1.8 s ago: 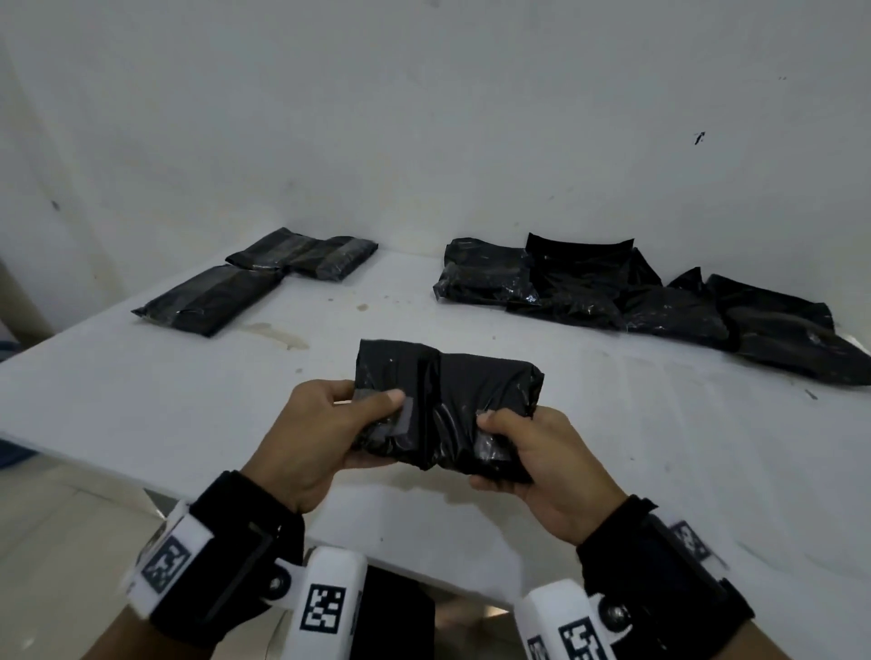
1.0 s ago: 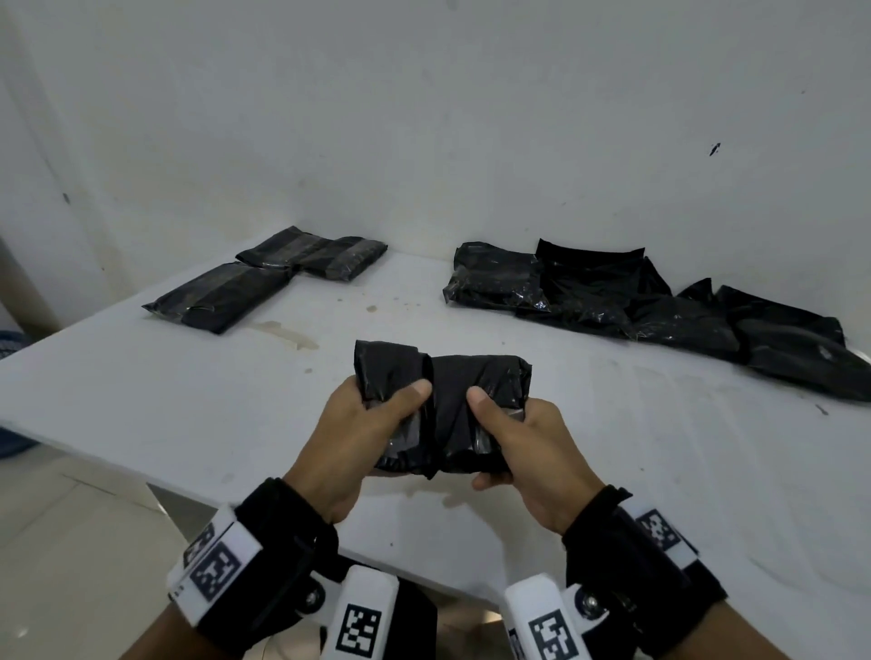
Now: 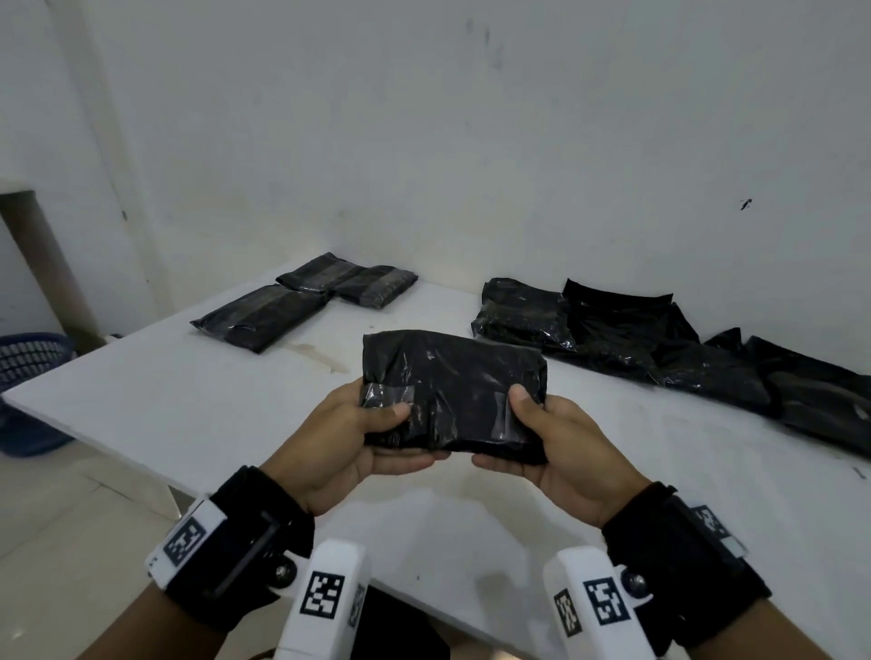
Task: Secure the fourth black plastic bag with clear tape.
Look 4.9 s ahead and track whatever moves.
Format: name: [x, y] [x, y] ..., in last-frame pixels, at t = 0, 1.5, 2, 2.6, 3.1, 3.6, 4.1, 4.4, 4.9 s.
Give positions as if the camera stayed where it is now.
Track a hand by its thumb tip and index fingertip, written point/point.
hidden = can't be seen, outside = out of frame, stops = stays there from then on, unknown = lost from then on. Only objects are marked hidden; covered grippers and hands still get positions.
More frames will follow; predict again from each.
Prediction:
taped black plastic bag: [455, 392] [445, 358] [441, 379] [413, 375] [404, 376] [390, 360] [391, 363] [386, 366] [384, 375]
left hand: [410, 408]/[428, 388] [431, 445]/[440, 340] [355, 359]/[394, 392] [401, 379]/[359, 350] [360, 360]/[360, 349] [348, 335]/[345, 323] [347, 326]/[360, 323] [310, 325]/[351, 331] [355, 371]/[359, 342]
right hand: [513, 384]/[476, 395] [441, 328]/[415, 350] [486, 341]/[445, 339] [398, 394]/[443, 348] [431, 354]/[429, 333] [418, 329]/[414, 317] [422, 328]/[412, 320] [427, 325]/[408, 319] [395, 381]/[392, 337]

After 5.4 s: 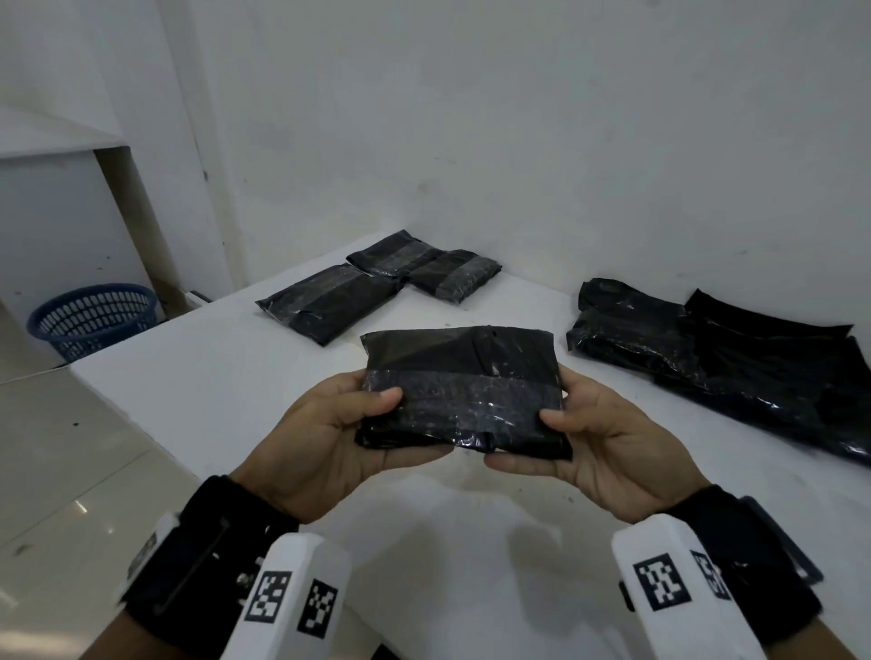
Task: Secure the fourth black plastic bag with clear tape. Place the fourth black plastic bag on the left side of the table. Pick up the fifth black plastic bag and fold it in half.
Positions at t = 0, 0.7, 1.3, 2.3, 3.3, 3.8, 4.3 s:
taped black plastic bag: [463, 391] [423, 353] [402, 330] [392, 324] stops
black plastic bag: [630, 329] [630, 329] [630, 329] [630, 329] [626, 320] [687, 315] [764, 387]
left hand: [409, 396]/[433, 378] [397, 382]/[395, 377] [392, 350]/[389, 346] [580, 326]/[571, 330] [593, 293]/[598, 288] [621, 269]/[630, 266] [664, 299]/[682, 294]
right hand: [537, 420]/[500, 355] [488, 347]/[470, 332] [462, 324]/[468, 296] [703, 376]/[696, 365] [668, 327]/[684, 324] [763, 309]/[779, 312] outside

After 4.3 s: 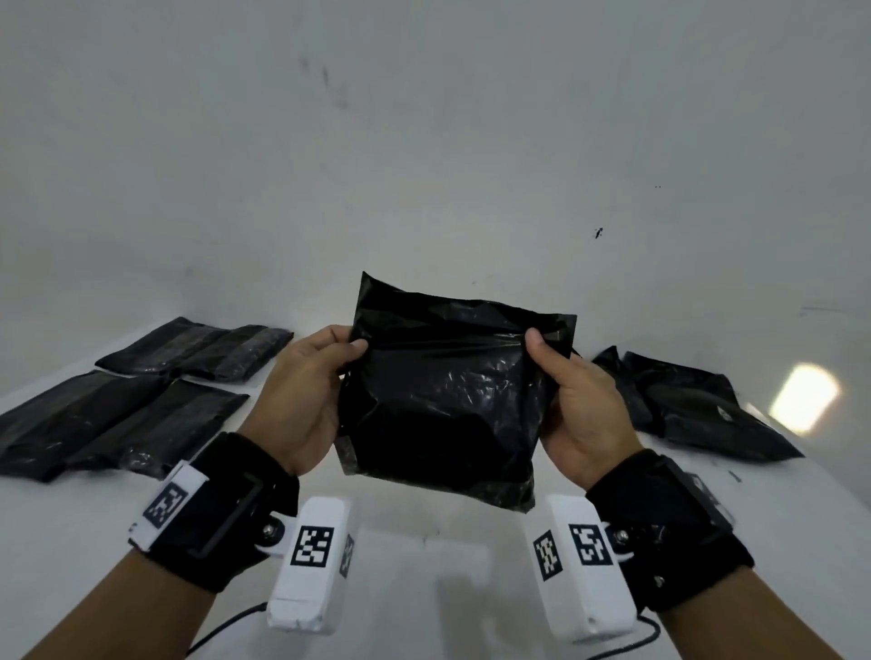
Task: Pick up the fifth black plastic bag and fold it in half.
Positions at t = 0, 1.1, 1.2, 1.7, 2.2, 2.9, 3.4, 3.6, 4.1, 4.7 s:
black plastic bag: [449, 395] [466, 445] [469, 444] [446, 479] [441, 496] [437, 508] [438, 514] [440, 512] [429, 551] [397, 589]
left hand: [364, 344]/[378, 336] [411, 410]/[428, 397] [416, 415]/[431, 399] [393, 451]/[410, 435] [387, 469]/[403, 467] [357, 480]/[373, 482] [356, 489]/[372, 492] [348, 488]/[360, 490] [339, 519]/[348, 494] [312, 572]/[328, 532]
right hand: [525, 337]/[506, 339] [535, 438]/[508, 420] [546, 431]/[517, 426] [536, 476]/[507, 467] [489, 493]/[469, 474] [501, 493]/[477, 495] [522, 494]/[505, 488] [523, 498]/[507, 495] [522, 524]/[502, 508] [482, 576]/[465, 556]

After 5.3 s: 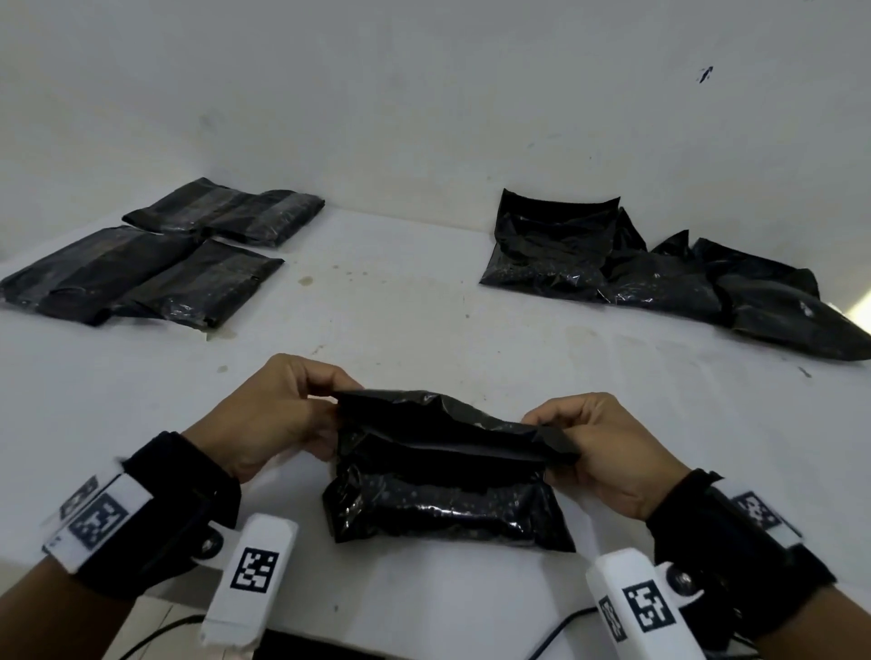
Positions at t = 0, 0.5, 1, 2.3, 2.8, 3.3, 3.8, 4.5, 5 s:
black plastic bag: [446, 469] [446, 466] [458, 479] [449, 479] [459, 467] [466, 443] [483, 411] [497, 414] [504, 412]
left hand: [361, 432]/[373, 413] [393, 456]/[420, 353] [383, 449]/[413, 441] [331, 467]/[364, 439] [459, 517]/[447, 414] [453, 463]/[455, 383] [441, 425]/[441, 411] [448, 427]/[456, 409] [461, 417]/[493, 397]
right hand: [532, 446]/[520, 441] [533, 446]/[517, 437] [544, 422]/[531, 352] [480, 514]/[472, 414] [480, 499]/[478, 402] [498, 472]/[496, 393] [508, 443]/[514, 424] [511, 447]/[525, 438] [516, 442]/[526, 434]

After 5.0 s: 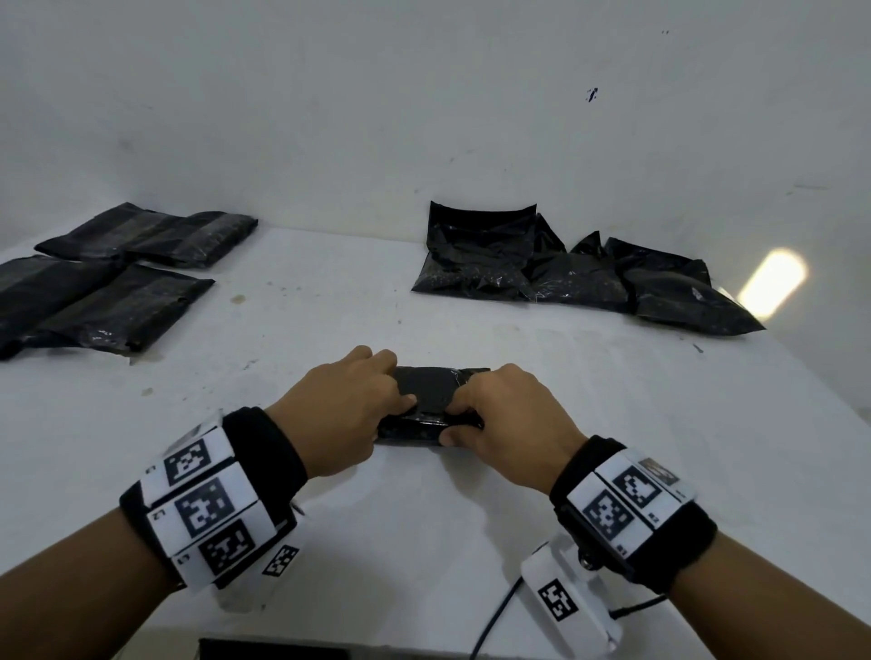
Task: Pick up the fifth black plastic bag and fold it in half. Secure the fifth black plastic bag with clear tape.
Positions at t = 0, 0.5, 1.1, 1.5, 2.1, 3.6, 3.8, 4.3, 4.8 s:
black plastic bag: [426, 404] [422, 393] [411, 372] [410, 371] [412, 370] [398, 374] [407, 375] [407, 377] [400, 382]
clear tape strip: hidden hidden hidden [516, 352] [518, 351] [492, 300] [394, 306] [369, 367] [361, 378]
left hand: [386, 412]/[417, 392] [402, 396]/[438, 382] [392, 378]/[434, 359] [394, 376]/[436, 356] [388, 379]/[427, 367] [408, 478]/[472, 419] [427, 509]/[460, 431] [396, 449]/[410, 397] [403, 405]/[390, 390]
right hand: [437, 431]/[448, 423] [460, 384]/[456, 388] [519, 333]/[508, 321] [510, 333]/[510, 334] [530, 316]/[515, 324] [517, 152]/[500, 146] [515, 144]/[504, 128] [489, 270]/[491, 259] [464, 338]/[467, 329]

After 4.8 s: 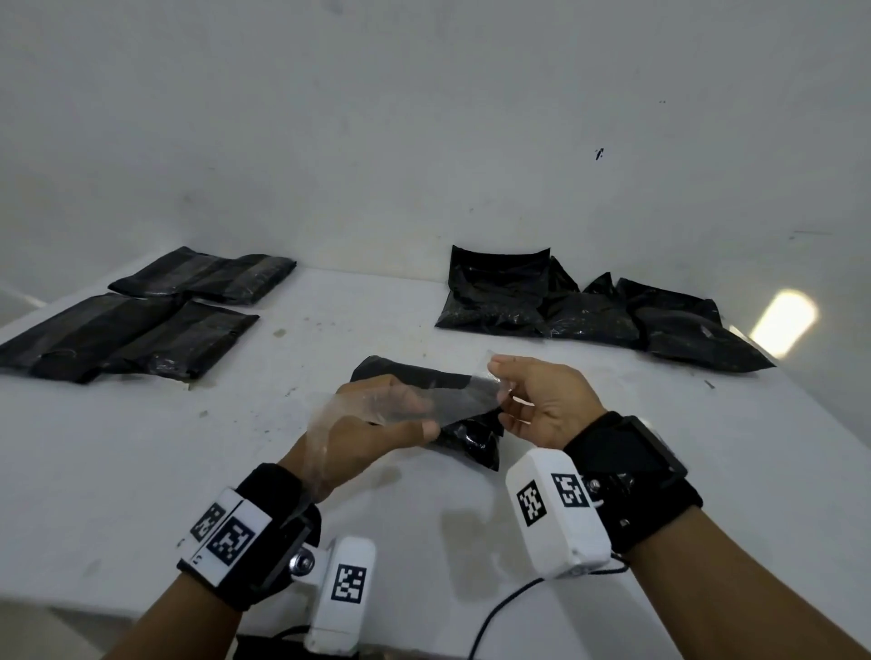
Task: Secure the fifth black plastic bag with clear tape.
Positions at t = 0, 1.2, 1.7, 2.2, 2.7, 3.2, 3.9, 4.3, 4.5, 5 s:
black plastic bag: [430, 408] [427, 408] [429, 415] [430, 414] [431, 418] [432, 419] [433, 423] [428, 411] [427, 393] [426, 371]
clear tape strip: [395, 404] [411, 380] [412, 389] [411, 394] [413, 399] [413, 411] [411, 422] [408, 410] [407, 396] [407, 380]
left hand: [434, 428]/[421, 416] [381, 361]/[380, 380] [379, 381]/[363, 401] [381, 384]/[368, 395] [378, 393]/[372, 409] [380, 403]/[365, 421] [385, 407]/[355, 440] [376, 398]/[364, 406] [366, 386]/[361, 394] [362, 367]/[361, 361]
right hand: [486, 370]/[488, 362] [489, 385]/[501, 377] [496, 386]/[509, 377] [497, 389]/[514, 382] [505, 391]/[520, 375] [502, 402]/[519, 381] [484, 422]/[511, 399] [495, 424]/[497, 413] [494, 405]/[488, 402] [506, 385]/[493, 379]

